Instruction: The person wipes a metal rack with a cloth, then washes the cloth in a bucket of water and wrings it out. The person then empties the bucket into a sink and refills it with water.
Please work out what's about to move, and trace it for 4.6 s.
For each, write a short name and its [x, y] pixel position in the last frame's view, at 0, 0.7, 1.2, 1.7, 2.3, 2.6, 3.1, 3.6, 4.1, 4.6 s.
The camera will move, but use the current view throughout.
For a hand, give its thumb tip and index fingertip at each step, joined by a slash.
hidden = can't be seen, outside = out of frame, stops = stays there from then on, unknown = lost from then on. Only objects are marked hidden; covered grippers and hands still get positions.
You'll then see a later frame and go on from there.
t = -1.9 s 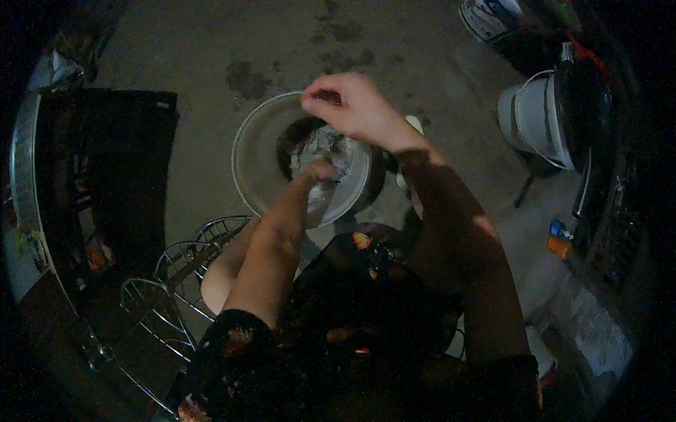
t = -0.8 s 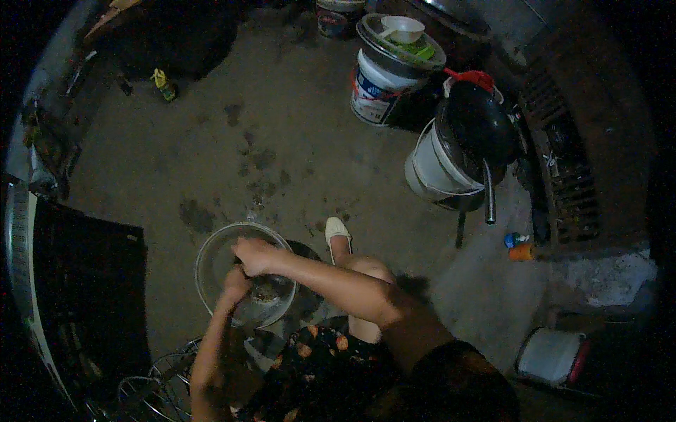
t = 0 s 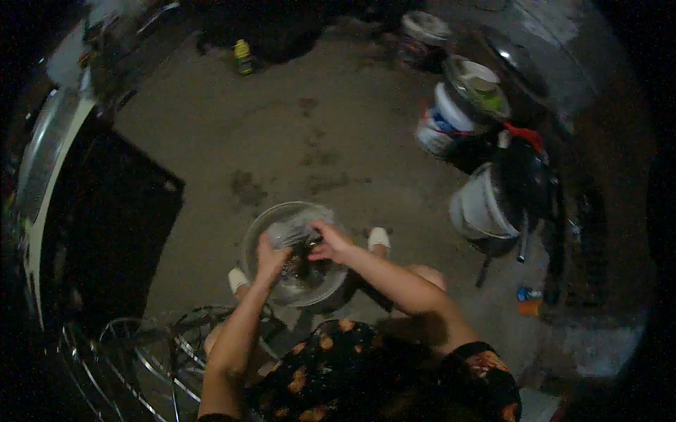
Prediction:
gray cloth: [297, 227] [296, 249] [306, 240] [304, 243] [318, 248] [310, 244] [301, 246] [310, 254] [314, 257] [303, 254]
left hand: [286, 249]/[275, 230] [276, 220]/[295, 230] [310, 230]/[299, 226] [282, 217]/[299, 213] [315, 230]/[306, 225] [304, 216]/[301, 225] [290, 217]/[298, 218] [312, 226]/[308, 227] [305, 230]/[304, 233] [290, 228]/[295, 232]
right hand: [312, 222]/[312, 231] [305, 231]/[285, 245] [299, 264]/[300, 249] [303, 232]/[291, 242] [308, 253]/[310, 240] [302, 252]/[304, 243] [302, 234]/[284, 250] [305, 261]/[304, 264] [314, 259]/[318, 259] [301, 257]/[302, 259]

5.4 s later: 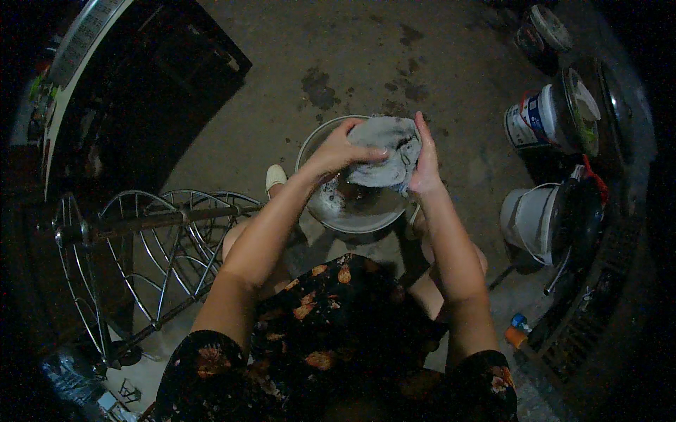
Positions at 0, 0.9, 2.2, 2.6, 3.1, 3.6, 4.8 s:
gray cloth: [384, 152] [384, 130] [469, 95] [558, 44] hidden hidden [185, 213]
left hand: [380, 155]/[374, 126] [360, 108]/[364, 121] [531, 208]/[526, 186] outside outside unknown
right hand: [420, 115]/[390, 121] [436, 121]/[423, 114] [493, 126]/[464, 118] unknown

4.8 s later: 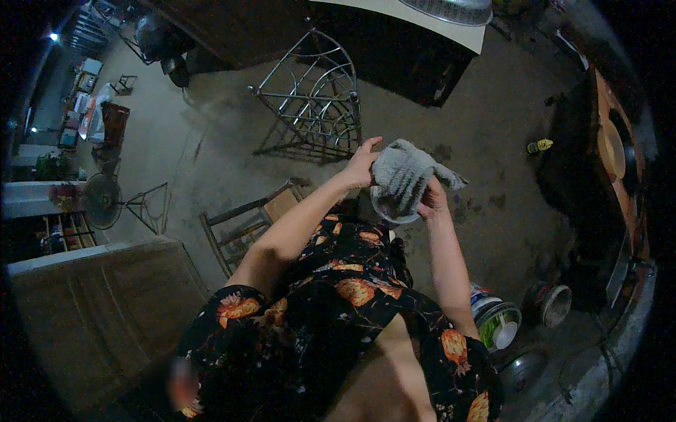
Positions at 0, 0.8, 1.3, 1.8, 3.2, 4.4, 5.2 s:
gray cloth: [405, 177] [371, 105] [366, 125] [305, 115] [231, 133] [246, 187] [242, 210]
chrome metal corner rack: [314, 98] [314, 98] [314, 98] [314, 98] [314, 98] [311, 77] [223, 126]
left hand: [387, 175]/[386, 152] [360, 126]/[357, 131] [354, 121]/[350, 129] [293, 110]/[301, 106] [219, 114]/[232, 124] [233, 180]/[243, 190] [226, 207]/[237, 209]
right hand: [422, 168]/[409, 161] [364, 109]/[371, 115] [379, 125]/[376, 130] [372, 127]/[367, 131] [360, 85]/[368, 75] [301, 27]/[305, 16] [248, 119]/[246, 120]

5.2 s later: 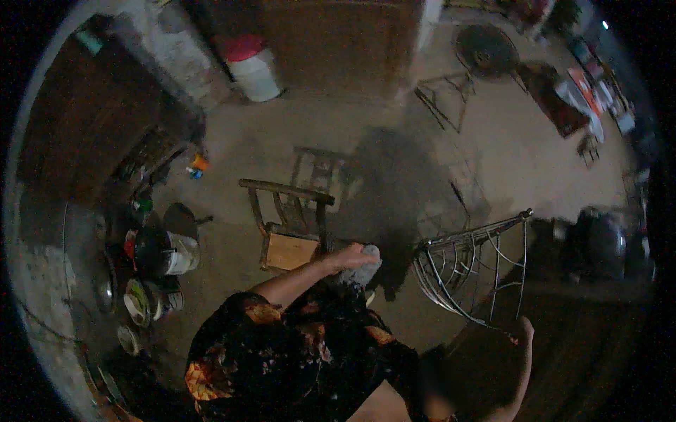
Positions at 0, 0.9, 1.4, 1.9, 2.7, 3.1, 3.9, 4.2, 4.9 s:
gray cloth: [359, 268] [332, 221] [356, 264] [360, 304] [343, 386] [311, 413] outside [247, 413] [277, 405]
chrome metal corner rack: [475, 272] [403, 134] [411, 155] [418, 154] [413, 175] [413, 175] hidden hidden hidden
left hand: [376, 256]/[369, 258] [322, 204]/[320, 203] [333, 257]/[324, 266] [331, 307]/[329, 311] [330, 398]/[330, 393] outside/[307, 421] outside outside/[253, 419] outside
right hand: [452, 307]/[455, 302] [462, 163]/[465, 164] [459, 184]/[464, 183] [461, 169]/[466, 175] [440, 231]/[449, 231] [364, 224]/[374, 221] [255, 327]/[259, 326] [239, 293]/[243, 292] [251, 313]/[255, 310]

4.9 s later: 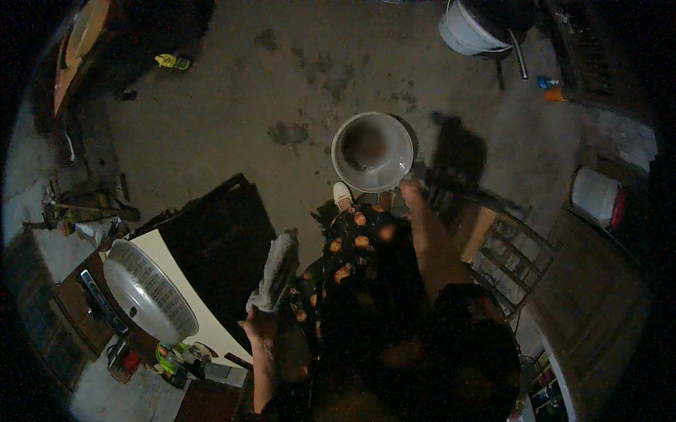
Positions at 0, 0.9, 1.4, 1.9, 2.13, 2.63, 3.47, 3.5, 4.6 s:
gray cloth: [277, 272] [242, 262] [146, 133] [122, 44] outside hidden hidden hidden hidden
white plastic bucket: [372, 152] [348, 105] [294, 7] outside hidden hidden hidden hidden hidden
left hand: [250, 305]/[257, 302] [217, 287]/[226, 273] [118, 163]/[132, 154] [102, 48]/[116, 49] outside unknown
right hand: [401, 177]/[402, 179] [381, 127]/[373, 136] outside/[337, 14] unknown

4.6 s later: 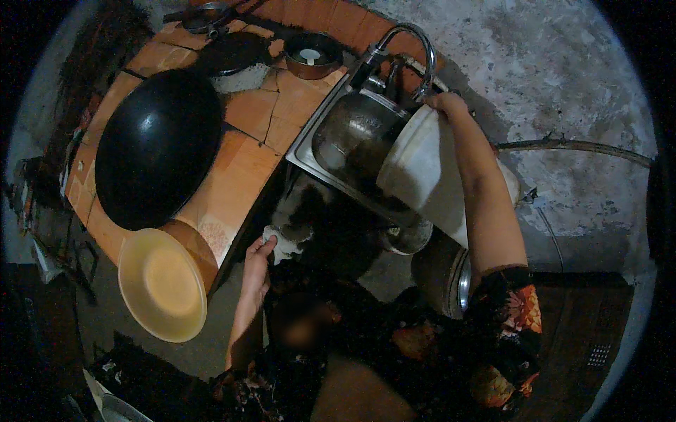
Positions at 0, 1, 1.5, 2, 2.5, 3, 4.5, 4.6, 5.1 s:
gray cloth: [286, 239] [305, 246] [321, 222] [340, 172] [478, 103] hidden hidden hidden hidden
white plastic bucket: [435, 172] [461, 198] [475, 204] [449, 162] [452, 174] [442, 140] [437, 142] stops
left hand: [276, 238]/[277, 237] [293, 231]/[294, 229] [295, 201]/[302, 196] [327, 135]/[333, 133] [552, 28]/[554, 23] [407, 82]/[385, 96] [386, 99]/[382, 109] [384, 97]/[381, 107] [372, 79]/[371, 90]
right hand: [428, 99]/[441, 110] [493, 161]/[496, 169] [527, 192]/[524, 197] [494, 110]/[503, 129] [492, 109]/[498, 125] [492, 106]/[494, 120] [494, 131]/[486, 145] [495, 131]/[486, 145] [497, 126]/[489, 147]

